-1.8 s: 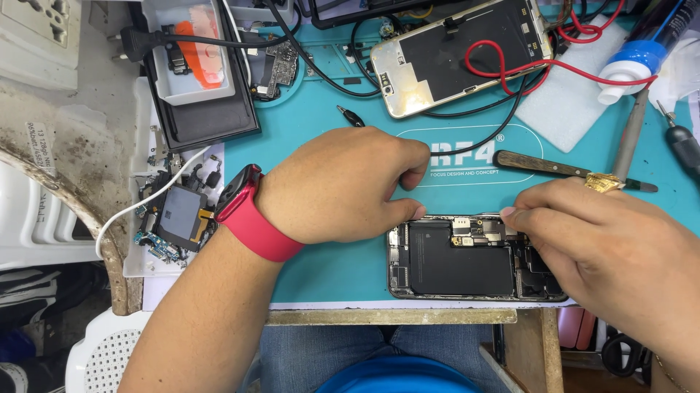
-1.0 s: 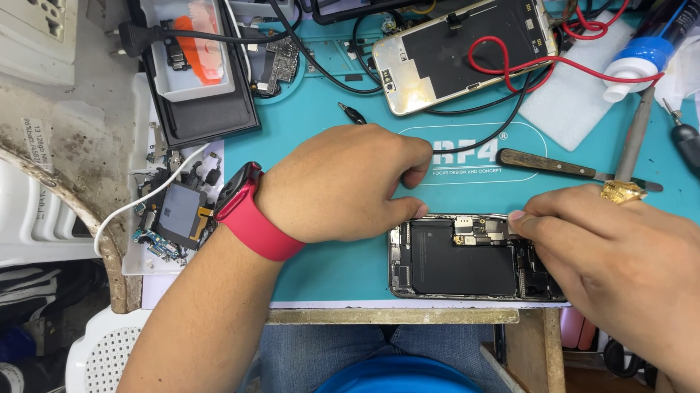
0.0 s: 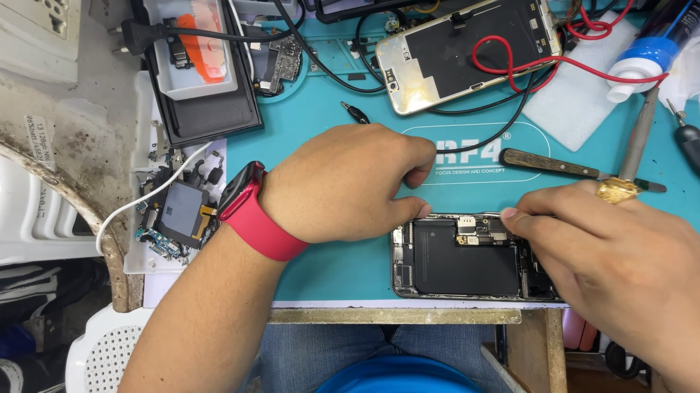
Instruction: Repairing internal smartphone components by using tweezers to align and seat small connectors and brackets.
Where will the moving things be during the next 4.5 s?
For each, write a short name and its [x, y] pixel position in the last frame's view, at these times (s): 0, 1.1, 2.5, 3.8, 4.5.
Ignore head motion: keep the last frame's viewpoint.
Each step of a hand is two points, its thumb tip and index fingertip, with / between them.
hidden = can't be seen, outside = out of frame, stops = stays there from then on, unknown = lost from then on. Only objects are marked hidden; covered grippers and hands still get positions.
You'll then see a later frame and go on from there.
curved silver tweezers: [494, 216] [486, 216] stops
right hand: [529, 224]/[513, 218] [523, 226]/[505, 218] [518, 228]/[503, 216] [512, 228]/[499, 222] [518, 228]/[500, 216]

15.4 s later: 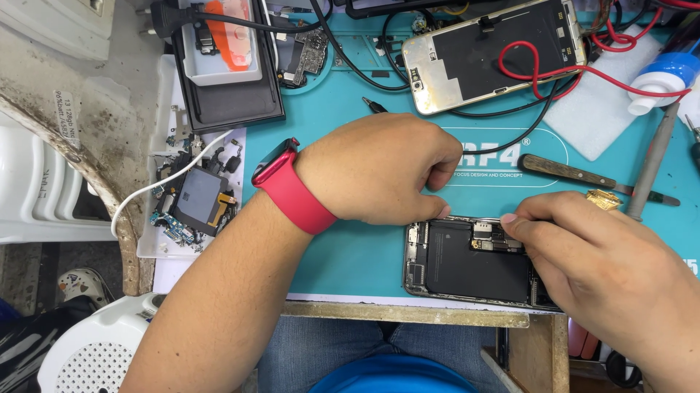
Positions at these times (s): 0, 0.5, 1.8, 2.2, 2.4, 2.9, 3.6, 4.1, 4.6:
curved silver tweezers: [495, 219] [498, 219] [537, 226] [544, 220] [545, 222] [527, 220] [513, 217] [521, 213] [506, 213]
right hand: [529, 234]/[513, 224] [529, 233]/[514, 223] [530, 236]/[511, 227] [534, 230]/[517, 222] [537, 237]/[522, 227] [530, 237]/[503, 226] [528, 233]/[508, 224] [556, 220]/[527, 216] [540, 230]/[520, 217]

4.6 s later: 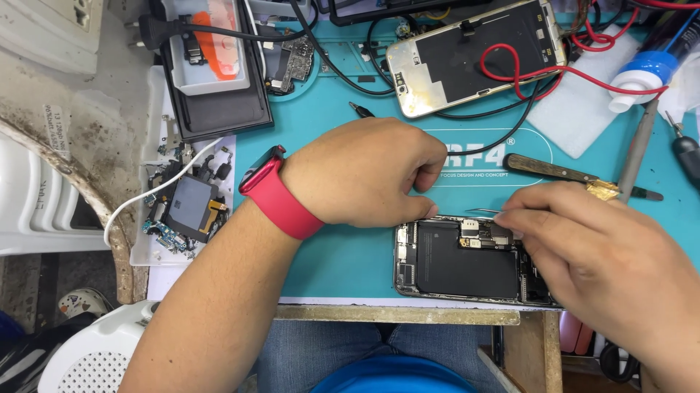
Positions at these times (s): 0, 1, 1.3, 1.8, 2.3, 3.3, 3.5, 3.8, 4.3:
curved silver tweezers: [492, 213] [495, 214] [520, 209] [514, 219] [509, 221] [487, 218] stops
left hand: [430, 210]/[408, 193] [430, 211]/[409, 194] [428, 210]/[408, 193] [429, 211]/[407, 194] [427, 209]/[410, 194] [430, 210]/[409, 195] [420, 198]/[406, 195] [423, 190]/[410, 192] [421, 191]/[409, 193]
right hand: [526, 229]/[505, 216] [528, 229]/[508, 218] [551, 217]/[541, 208] [549, 225]/[529, 219] [541, 224]/[525, 222] [521, 231]/[503, 213] [518, 232]/[498, 217] [520, 229]/[503, 223] [514, 231]/[500, 225]

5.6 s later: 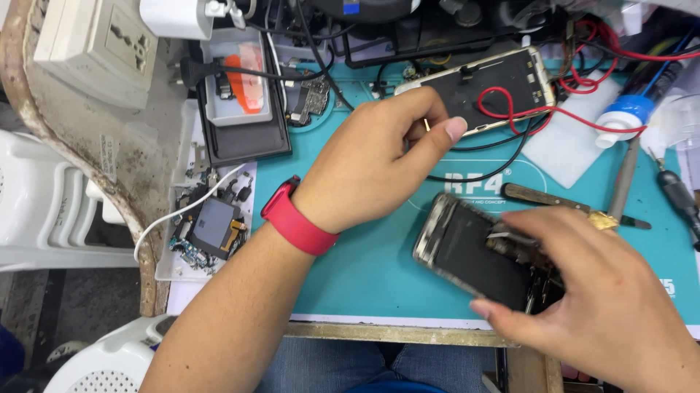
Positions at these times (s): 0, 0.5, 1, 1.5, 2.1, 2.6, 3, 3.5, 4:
opened smartphone body with black battery: [490, 259] [516, 231] [408, 216] [400, 237] stops
curved silver tweezers: [510, 235] [561, 246] [582, 212] [500, 276] [600, 301] [563, 289] stops
left hand: [457, 125]/[431, 148] [527, 197]/[526, 231] [452, 158]/[449, 171] [446, 245]/[440, 206] [450, 248]/[447, 202] stops
right hand: [478, 306]/[505, 219] [504, 258]/[544, 190] [586, 220]/[573, 198] [514, 286]/[500, 272] [555, 286]/[522, 303] [514, 269]/[497, 272] stops

